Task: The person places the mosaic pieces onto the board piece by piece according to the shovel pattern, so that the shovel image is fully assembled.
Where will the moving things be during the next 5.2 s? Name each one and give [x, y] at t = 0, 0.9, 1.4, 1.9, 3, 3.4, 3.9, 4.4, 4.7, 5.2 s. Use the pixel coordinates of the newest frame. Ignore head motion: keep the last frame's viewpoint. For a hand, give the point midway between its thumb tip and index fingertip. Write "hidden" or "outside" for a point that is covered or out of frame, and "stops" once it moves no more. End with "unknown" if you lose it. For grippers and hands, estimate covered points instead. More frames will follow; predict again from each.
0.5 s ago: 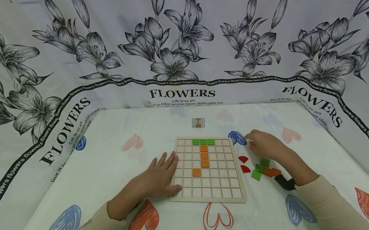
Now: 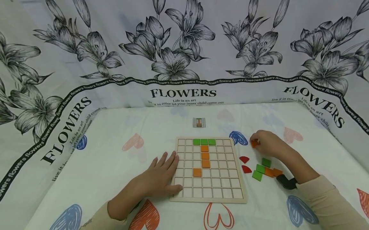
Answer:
orange square tile: [254, 143] [250, 149] [242, 153] [235, 160] [216, 171] [211, 173] [209, 172] stops
right hand: [250, 146] [247, 150] [240, 154] [232, 162] [213, 175] [207, 175] [205, 175] [201, 176] stops

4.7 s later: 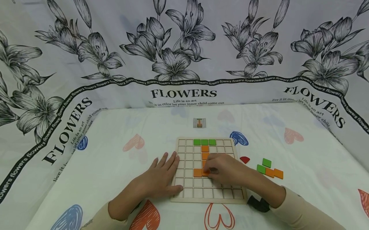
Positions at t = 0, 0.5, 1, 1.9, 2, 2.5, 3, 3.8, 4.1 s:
green square tile: [261, 169] [261, 169] [261, 169] [261, 169] [261, 169] [261, 168] [260, 168] [255, 167] [253, 168]
right hand: [202, 177] [204, 178] [203, 179] [249, 167] [253, 168] [255, 173] [253, 173] [251, 171] [249, 172]

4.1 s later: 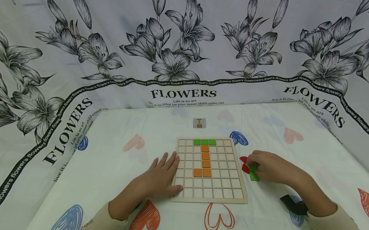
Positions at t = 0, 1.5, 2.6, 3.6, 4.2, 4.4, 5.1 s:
green square tile: [253, 167] [239, 176] [238, 173] [252, 164] stops
orange square tile: hidden hidden hidden [268, 170] [266, 167] [265, 166] [252, 170]
right hand: [249, 172] [234, 181] [233, 176] [263, 174] [261, 172] [259, 171] [245, 175]

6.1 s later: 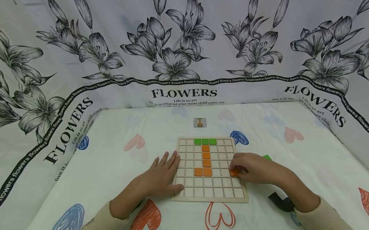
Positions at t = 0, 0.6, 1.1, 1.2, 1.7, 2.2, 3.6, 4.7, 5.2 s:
orange square tile: [234, 172] [222, 172] [217, 172] stops
right hand: [230, 175] [217, 176] [214, 176] [213, 176] [214, 177] [223, 173] [246, 167] [242, 163] [239, 173]

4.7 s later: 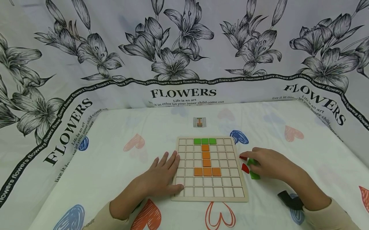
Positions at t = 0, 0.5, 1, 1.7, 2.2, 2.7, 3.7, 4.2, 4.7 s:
green square tile: [252, 162] [250, 168] [249, 167] [237, 169] [222, 175] [211, 177] [199, 182] stops
right hand: [242, 163] [239, 173] [242, 169] [232, 173] [216, 179] [206, 181] [195, 187] stops

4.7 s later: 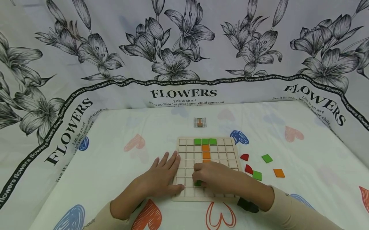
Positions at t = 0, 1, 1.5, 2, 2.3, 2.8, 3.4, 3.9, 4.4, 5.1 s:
orange square tile: [279, 172] [279, 172] [278, 172] [277, 172] [277, 172] [277, 172] [267, 165] [255, 165] [243, 167] [228, 170]
right hand: [194, 187] [211, 185] [238, 175] [270, 173] [272, 173] [273, 171] [263, 166] [251, 165] [239, 166] [225, 169]

